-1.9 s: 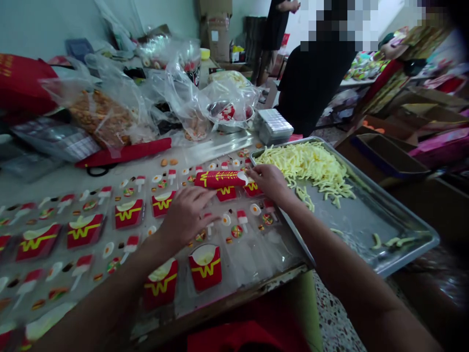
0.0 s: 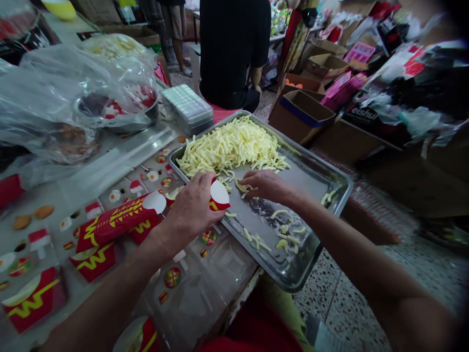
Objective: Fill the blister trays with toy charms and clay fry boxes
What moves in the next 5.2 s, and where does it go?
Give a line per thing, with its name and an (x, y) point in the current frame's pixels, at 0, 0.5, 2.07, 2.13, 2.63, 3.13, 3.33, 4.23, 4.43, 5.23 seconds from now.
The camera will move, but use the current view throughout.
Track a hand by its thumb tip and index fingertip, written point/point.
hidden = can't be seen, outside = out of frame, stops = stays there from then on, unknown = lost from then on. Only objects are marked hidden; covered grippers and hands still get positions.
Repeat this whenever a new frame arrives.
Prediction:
red fry box with yellow W: (218, 196) (242, 198) (254, 193) (259, 194) (229, 192) (191, 188) (202, 195) (142, 284) (196, 301) (188, 301)
stack of nested red fry boxes: (119, 221) (119, 221) (119, 221) (119, 221) (119, 221) (119, 221) (119, 221) (119, 221) (119, 221) (139, 211)
left hand: (221, 206)/(217, 180) (238, 205)/(241, 186) (255, 204)/(251, 179) (259, 205)/(255, 182) (269, 216)/(269, 199) (203, 197)/(185, 174) (209, 206)/(195, 180) (165, 306)/(125, 255) outside/(154, 287) (148, 232)/(127, 193)
right hand: (247, 194)/(240, 188) (250, 195)/(242, 193) (272, 181)/(271, 181) (268, 185)/(269, 186) (271, 218)/(271, 228) (231, 192)/(225, 195) (239, 194)/(234, 188) (149, 303)/(139, 298) (197, 304)/(189, 310) (147, 204)/(163, 209)

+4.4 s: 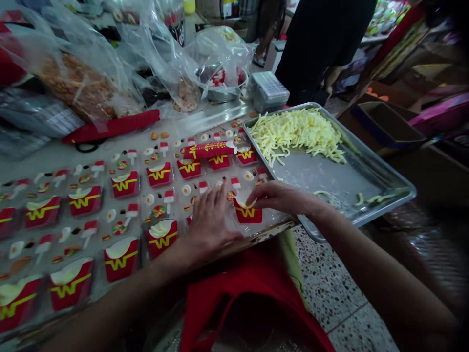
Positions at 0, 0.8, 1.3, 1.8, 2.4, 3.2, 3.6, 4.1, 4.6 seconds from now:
red fry box with yellow W: (248, 207) (237, 213) stops
red fry box with yellow W: hidden hidden (242, 146) (251, 144) (281, 155) (296, 139) (293, 137) (284, 133) (266, 126)
left hand: (243, 235)/(230, 185) (226, 160)/(222, 131) (233, 164)/(235, 137) (246, 155)/(251, 125) (273, 162)/(284, 146) (296, 153)/(297, 134) (288, 150)/(297, 126) (284, 145)/(286, 123) (272, 141)/(270, 113)
right hand: (252, 206)/(246, 207) (232, 141)/(237, 151) (247, 150)/(246, 156) (276, 152)/(284, 150) (294, 161)/(291, 160) (315, 127)/(312, 122) (304, 134)/(302, 132) (300, 114)/(295, 113) unknown

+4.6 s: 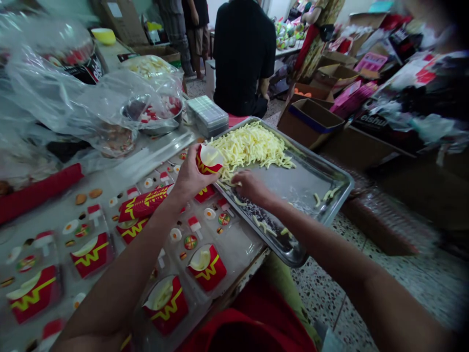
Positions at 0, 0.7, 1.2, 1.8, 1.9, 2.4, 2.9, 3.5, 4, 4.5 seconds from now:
red fry box with yellow W: (210, 161) (230, 170) (245, 181) (229, 161) (223, 154) (212, 157) (224, 176) (243, 182) (225, 188) (242, 231)
left hand: (222, 175)/(210, 147) (230, 183)/(229, 157) (242, 193)/(246, 172) (243, 168)/(246, 149) (228, 167)/(225, 142) (221, 170)/(213, 144) (226, 190)/(226, 162) (246, 193)/(244, 170) (235, 199)/(223, 173) (246, 252)/(215, 212)

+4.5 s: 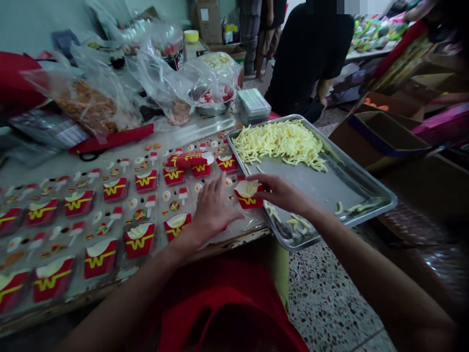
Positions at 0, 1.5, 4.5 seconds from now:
red fry box with yellow W: (248, 194) (245, 213) (245, 213)
stack of nested red fry boxes: (189, 159) (190, 162) (133, 145)
left hand: (247, 216)/(232, 175) (199, 170)/(204, 139) (131, 297)/(124, 283)
right hand: (252, 195)/(244, 182) (267, 169)/(267, 167) unknown

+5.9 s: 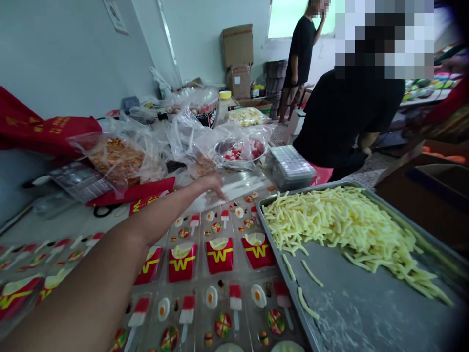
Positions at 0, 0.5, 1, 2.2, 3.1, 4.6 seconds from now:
bundle of clear plastic sleeves: hidden hidden (219, 209) outside hidden hidden

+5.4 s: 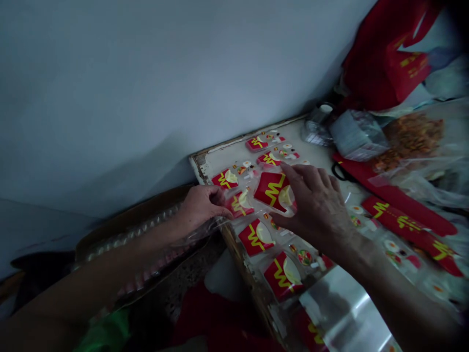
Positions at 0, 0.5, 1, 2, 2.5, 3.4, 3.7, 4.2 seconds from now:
single clear plastic sleeve: (216, 220) (233, 214) (234, 205) (252, 204) (273, 211) (296, 219) (299, 220) (277, 212)
clear blister tray with fry box and charms: (282, 194) (291, 208) (294, 203) (308, 228) (295, 223) (329, 236) (334, 237) (302, 223)
left hand: (237, 215)/(221, 208) (248, 227)/(235, 214) (255, 198)/(248, 193) (286, 200)/(295, 197) (269, 210)/(271, 200) (286, 212)/(287, 214) (298, 220)/(298, 226) (259, 227)/(290, 191)
right hand: (269, 208)/(278, 163) (278, 219)/(285, 183) (271, 218)/(284, 181) (281, 233)/(283, 187) (278, 244)/(301, 212) (320, 244)/(311, 226) (316, 238)/(307, 242) (310, 217)/(304, 219)

